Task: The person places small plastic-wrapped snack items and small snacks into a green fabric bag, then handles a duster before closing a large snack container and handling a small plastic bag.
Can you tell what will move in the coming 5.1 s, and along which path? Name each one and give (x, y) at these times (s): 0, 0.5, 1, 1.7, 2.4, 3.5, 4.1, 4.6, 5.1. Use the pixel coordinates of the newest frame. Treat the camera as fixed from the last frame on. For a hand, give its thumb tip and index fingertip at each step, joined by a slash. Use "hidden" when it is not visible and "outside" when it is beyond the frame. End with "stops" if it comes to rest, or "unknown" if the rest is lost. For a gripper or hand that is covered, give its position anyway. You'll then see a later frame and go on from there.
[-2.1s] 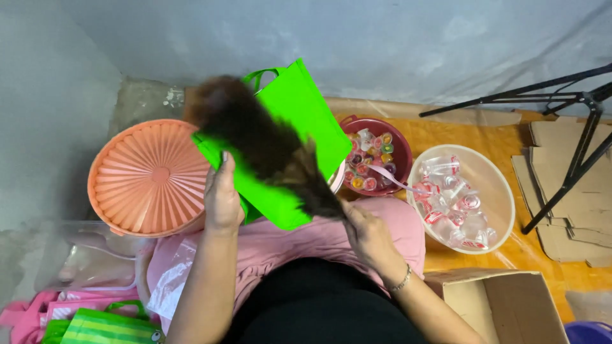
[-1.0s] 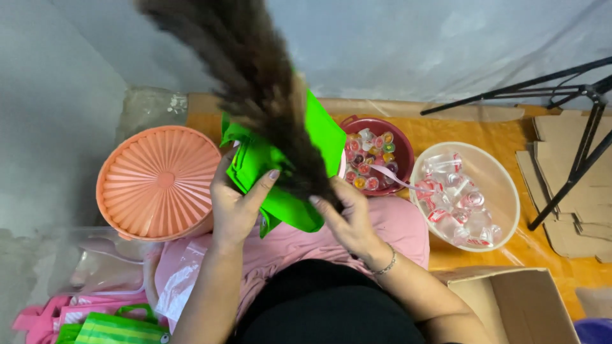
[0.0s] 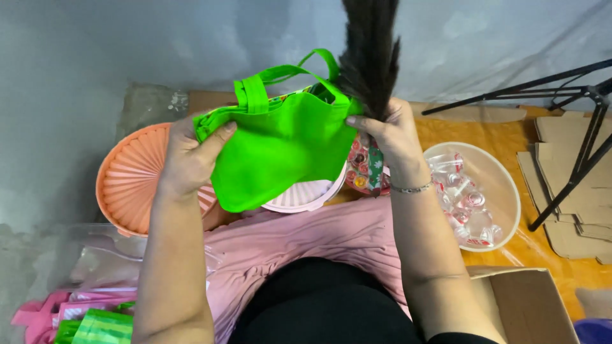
green Keroppi tote bag: (277, 143) (280, 140) (291, 134) (300, 116) (284, 135) (272, 149) (271, 160) (251, 175) (294, 137)
dark feather duster: (370, 67) (372, 96) (363, 100) (301, 166) (377, 162) (360, 147) (323, 116) (278, 129) (225, 131)
left hand: (240, 124)/(242, 125) (219, 118)/(219, 99) (268, 128)/(247, 110) (270, 130)/(265, 130) (273, 138)/(263, 134) (240, 160)/(238, 147) (266, 191)/(242, 179) (286, 197)/(266, 175) (268, 205)/(255, 181)
right hand: (350, 124)/(360, 121) (360, 144)/(362, 156) (344, 155)/(345, 166) (360, 232)/(364, 217) (381, 197)/(381, 193) (395, 221)/(399, 210) (318, 184)/(326, 174) (309, 203)/(315, 197) (277, 214)/(285, 212)

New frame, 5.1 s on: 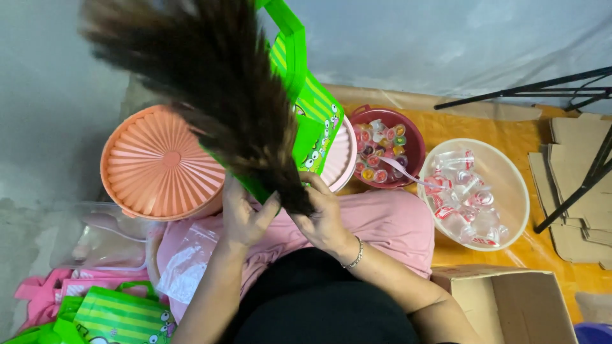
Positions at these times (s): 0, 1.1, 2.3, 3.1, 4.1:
green Keroppi tote bag: (306, 124) (275, 144) (283, 117) (273, 139) (258, 146)
dark feather duster: (234, 115) (337, 104) (307, 150) (392, 99) (332, 123)
left hand: (275, 194)/(264, 168) (257, 156)/(266, 166) (247, 141)/(257, 142) (233, 137)/(238, 135) (233, 154)/(230, 139)
right hand: (284, 203)/(293, 202) (312, 195)/(331, 168) (370, 167)/(365, 148) (406, 136)/(407, 124) (372, 174)/(365, 154)

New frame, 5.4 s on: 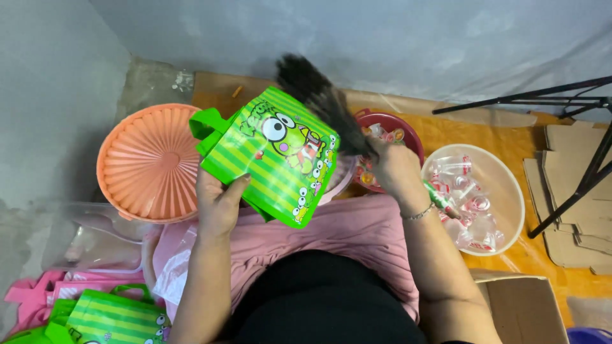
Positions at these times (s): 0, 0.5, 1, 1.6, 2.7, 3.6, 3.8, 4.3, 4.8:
green Keroppi tote bag: (273, 156) (280, 148) (286, 148) (286, 157) outside (504, 309) (511, 309) (496, 310) (496, 310)
dark feather duster: (344, 129) (355, 185) stops
left hand: (252, 173)/(232, 151) (251, 166)/(236, 151) (255, 172)/(247, 162) (258, 182)/(258, 173) outside/(492, 329) (462, 315)/(456, 299) (476, 318)/(471, 301) (472, 279)/(455, 259) (409, 255)/(390, 237)
right hand: (373, 158)/(368, 141) (343, 181)/(344, 174) (340, 111)/(339, 105) (297, 86)/(297, 89) outside (529, 286)/(547, 280) (546, 279)/(574, 257) (371, 153)/(371, 143) (315, 143)/(317, 135)

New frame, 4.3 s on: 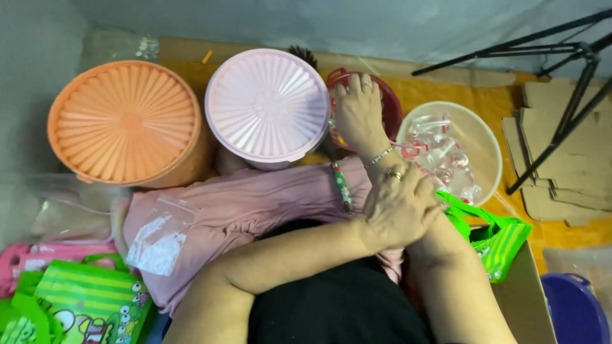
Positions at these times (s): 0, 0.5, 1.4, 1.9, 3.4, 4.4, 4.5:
small clear zip bag: (161, 236) (161, 236) (161, 236) (161, 236) (161, 236) (158, 221) (163, 220)
left hand: (441, 212)/(424, 194) (378, 192)/(361, 178) (366, 208)/(349, 196) (366, 201)/(354, 183) (254, 188)/(255, 168) (136, 241)/(149, 236) (145, 236)/(156, 234)
right hand: (344, 103)/(343, 92) (287, 98)/(289, 89) (290, 92)/(294, 84) (294, 92)/(299, 85) (292, 93)/(299, 86) (253, 97)/(253, 94) (212, 142)/(207, 135)

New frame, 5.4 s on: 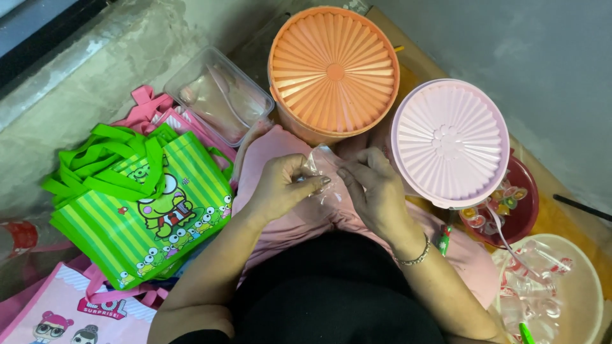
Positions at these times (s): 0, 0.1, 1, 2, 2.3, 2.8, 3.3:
small clear zip bag: (325, 180) (324, 177) (301, 188) (258, 169) (257, 174) (260, 173) (264, 170)
orange ribbed lid: (334, 71) (334, 71) (334, 71) (334, 71) (333, 73) (343, 54) (470, 74)
left hand: (327, 183)/(319, 181) (327, 180)/(313, 182) (296, 207)/(290, 198) (277, 182)/(262, 157) (272, 186)/(260, 165) (272, 185)/(265, 160) (275, 180)/(269, 152)
right hand: (339, 169)/(339, 167) (339, 170)/(341, 168) (319, 163)/(320, 164) (270, 116)/(284, 98) (271, 98)/(285, 92) (296, 63)/(314, 69) (450, 114)/(459, 109)

